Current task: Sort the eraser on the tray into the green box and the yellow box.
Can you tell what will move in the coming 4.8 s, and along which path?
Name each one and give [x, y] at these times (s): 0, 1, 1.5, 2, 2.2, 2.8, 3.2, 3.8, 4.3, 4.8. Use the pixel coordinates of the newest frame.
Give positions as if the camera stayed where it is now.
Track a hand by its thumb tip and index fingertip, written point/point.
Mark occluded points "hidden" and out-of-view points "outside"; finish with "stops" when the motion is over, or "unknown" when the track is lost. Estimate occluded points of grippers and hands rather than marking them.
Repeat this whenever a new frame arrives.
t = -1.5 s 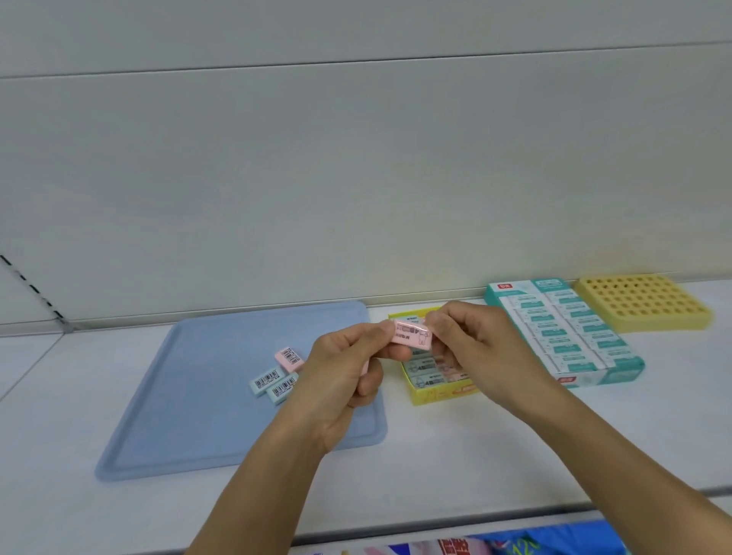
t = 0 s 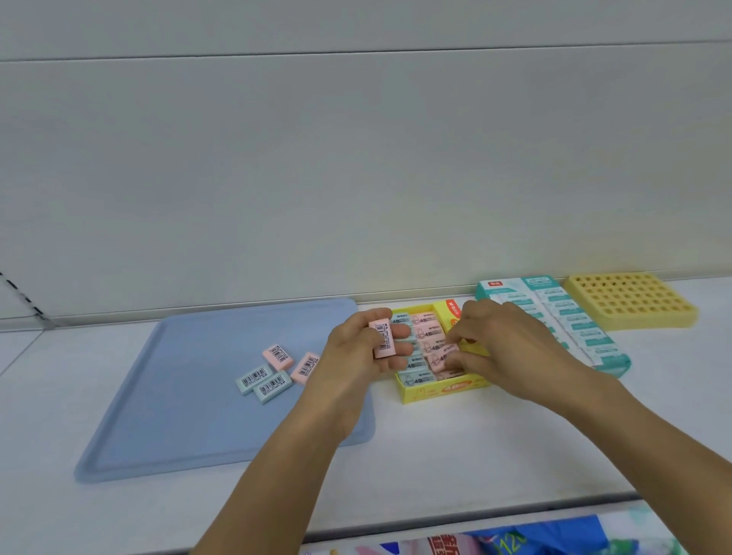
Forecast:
pink eraser: [383, 338] [406, 325] [417, 326] [431, 309] [433, 306] [454, 366] [446, 370] hidden hidden hidden
left hand: [376, 336]/[396, 315] [412, 338]/[415, 319] [420, 341]/[400, 298] [419, 311]/[433, 300] [427, 310]/[438, 297] [435, 377]/[442, 353] [434, 383]/[438, 346] [431, 383]/[442, 357] [430, 385]/[442, 369] [434, 387]/[446, 375]
right hand: [433, 356]/[435, 338] [415, 329]/[419, 323] [422, 345]/[423, 313] [440, 317]/[428, 299] [436, 325]/[420, 293] [454, 357]/[437, 357] [451, 366]/[447, 368] [482, 388]/[451, 378] [495, 394]/[452, 383] [482, 360]/[448, 370]

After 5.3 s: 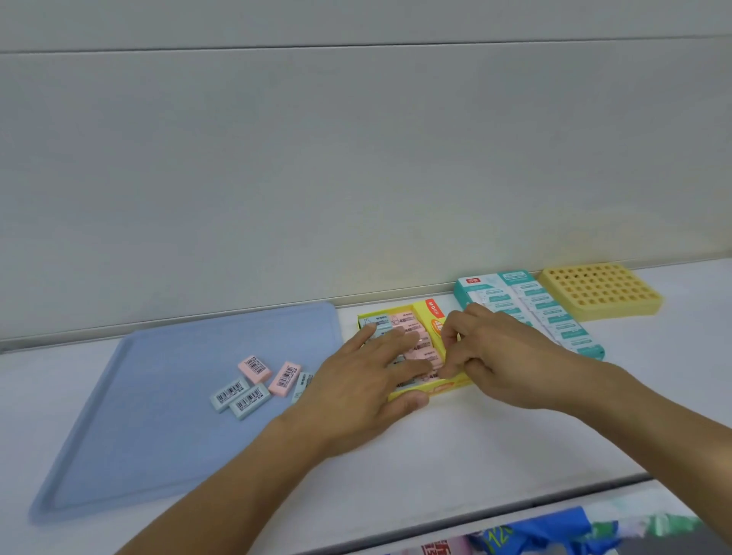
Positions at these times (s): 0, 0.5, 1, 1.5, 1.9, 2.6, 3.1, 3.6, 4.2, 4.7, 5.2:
light blue eraser: [229, 394] [229, 394] [229, 394] [229, 394] [228, 399] [332, 327] [431, 304] [402, 355] hidden hidden hidden
light blue eraser: [249, 400] [249, 400] [249, 400] [249, 400] [249, 400] [249, 400] [249, 400] [249, 400] [249, 400] [249, 398] [313, 348]
left hand: [429, 391]/[440, 356] [424, 381]/[428, 352] [383, 331]/[379, 289] [225, 363]/[255, 340] [233, 403]/[223, 393] [336, 344]/[328, 316] [341, 294]/[348, 280] [368, 334]/[376, 322] [251, 355]/[264, 342] [267, 405]/[248, 400] [310, 352]/[312, 348]
right hand: [459, 355]/[432, 373] [463, 374]/[430, 376] [414, 353]/[398, 329] [295, 361]/[285, 348] [245, 382]/[237, 371] [345, 338]/[334, 307] [428, 291]/[412, 284] [397, 364]/[390, 359] [309, 367]/[305, 352] [311, 364]/[328, 362] [405, 344]/[401, 354]

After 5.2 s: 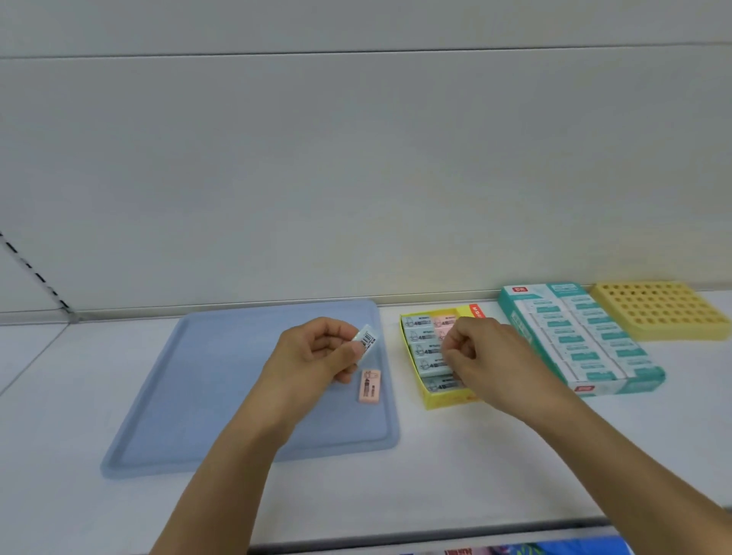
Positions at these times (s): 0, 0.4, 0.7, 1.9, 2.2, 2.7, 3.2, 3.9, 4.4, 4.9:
light blue eraser: [364, 342] [395, 339] [421, 334] [463, 379] [436, 384] hidden hidden hidden hidden hidden
pink eraser: [300, 357] [300, 357] [300, 357] [300, 357] [300, 357] [300, 357] [300, 357] [289, 354] [341, 342] [374, 334]
pink eraser: [330, 368] [330, 368] [330, 368] [330, 368] [330, 368] [330, 368] [330, 368] [331, 366] [390, 335] [414, 336]
left hand: [357, 346]/[359, 342] [377, 348]/[389, 336] [411, 342]/[409, 324] [422, 384]/[439, 355] [419, 387]/[429, 346] [426, 401]/[440, 360] [430, 429]/[434, 357] [278, 349]/[291, 344] [380, 340]/[389, 337] [405, 318]/[404, 350]
right hand: [450, 347]/[446, 356] [402, 348]/[388, 316] [436, 335]/[433, 330] [433, 393]/[443, 380] [447, 390]/[434, 381] [462, 425]/[447, 401] [426, 419]/[441, 382] [333, 360]/[338, 352] [394, 340]/[400, 336] [408, 354]/[417, 343]

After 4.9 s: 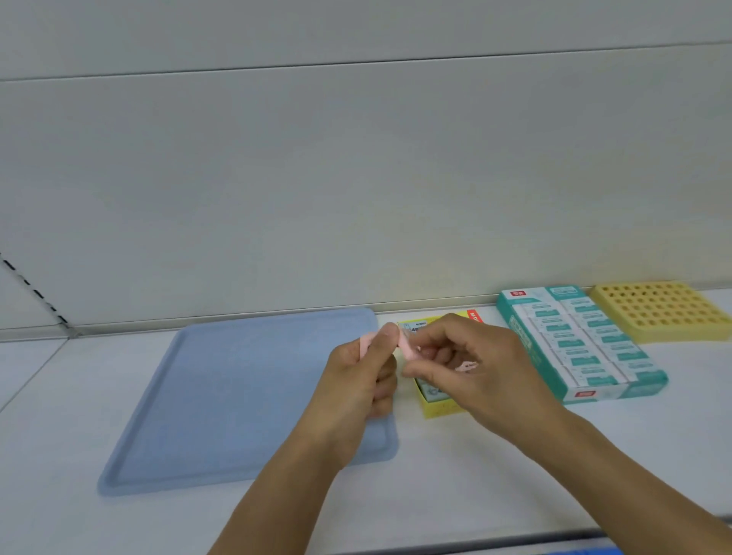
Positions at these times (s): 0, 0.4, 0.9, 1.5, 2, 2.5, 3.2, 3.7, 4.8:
pink eraser: [367, 344] [388, 378] [391, 366] [378, 358] [397, 347] [394, 337] [448, 335] hidden hidden
pink eraser: [407, 346] [414, 366] [431, 373] [444, 323] [440, 325] [435, 326] hidden hidden hidden
pink eraser: [363, 400] [363, 400] [363, 400] [363, 400] [363, 400] [363, 400] [363, 400] [372, 377] hidden
left hand: [399, 327]/[399, 359] [411, 339]/[424, 372] [423, 347]/[420, 382] [380, 346]/[400, 341] [396, 361]/[401, 330] [383, 345]/[388, 325] [354, 346]/[359, 343] [378, 369]/[367, 366] [431, 419]/[415, 313]
right hand: [402, 364]/[412, 352] [416, 384]/[400, 351] [430, 391]/[426, 369] [445, 324]/[440, 315] [448, 320]/[441, 321] [438, 321]/[430, 315] [450, 335]/[449, 324] [449, 328]/[441, 318] [458, 356]/[451, 343]

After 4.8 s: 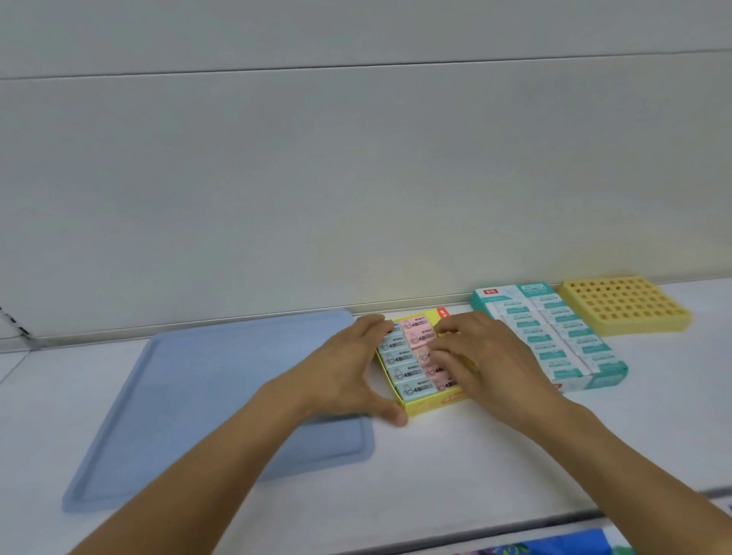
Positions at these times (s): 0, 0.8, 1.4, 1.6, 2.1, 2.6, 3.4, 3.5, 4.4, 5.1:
yellow eraser box: [426, 362] [436, 349] [458, 319] [461, 321] [462, 320] [505, 322] [519, 315] stops
green eraser box: [548, 336] [538, 334] [549, 330] [549, 331] [551, 331] [551, 331] [636, 321] [645, 319] [540, 295] [540, 295]
yellow pen holder: [623, 303] [623, 303] [623, 303] [623, 303] [621, 312] [655, 315] [724, 318] outside [422, 327] [423, 328]
large blue tray: [226, 404] [226, 404] [226, 404] [226, 404] [226, 404] [226, 404] [226, 404] [226, 404] [186, 408] [201, 417]
left hand: [407, 418]/[390, 314] [457, 393]/[469, 338] [491, 353]/[472, 308] [495, 354]/[473, 309] [490, 352]/[464, 310] [539, 349]/[508, 311] [655, 365]/[611, 303] [665, 361]/[611, 294] [332, 387]/[320, 344] [46, 452]/[54, 452]
right hand: [432, 355]/[425, 342] [545, 375]/[567, 319] [554, 364]/[575, 309] [564, 363]/[572, 309] [629, 347]/[617, 289] [667, 353]/[642, 289] [722, 347]/[707, 289] [730, 329]/outside [411, 357]/[408, 297] [302, 399]/[319, 392]

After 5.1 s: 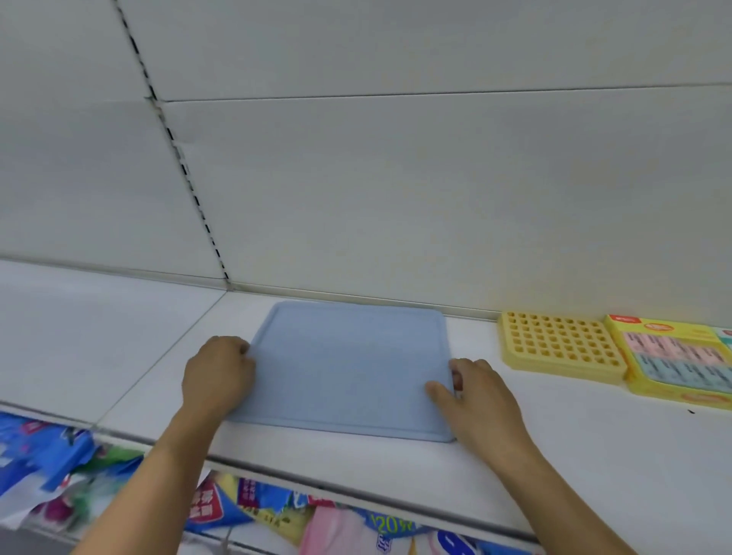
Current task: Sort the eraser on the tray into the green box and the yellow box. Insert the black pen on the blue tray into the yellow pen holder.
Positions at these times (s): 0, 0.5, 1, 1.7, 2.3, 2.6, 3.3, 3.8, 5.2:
large blue tray: [347, 368] [332, 361] [328, 355] stops
left hand: [241, 361]/[243, 363] [244, 350]/[239, 356] [18, 411]/[53, 374] outside outside outside outside outside outside
right hand: [431, 377]/[443, 378] [412, 376]/[431, 379] [83, 407]/[93, 381] outside outside outside outside outside outside

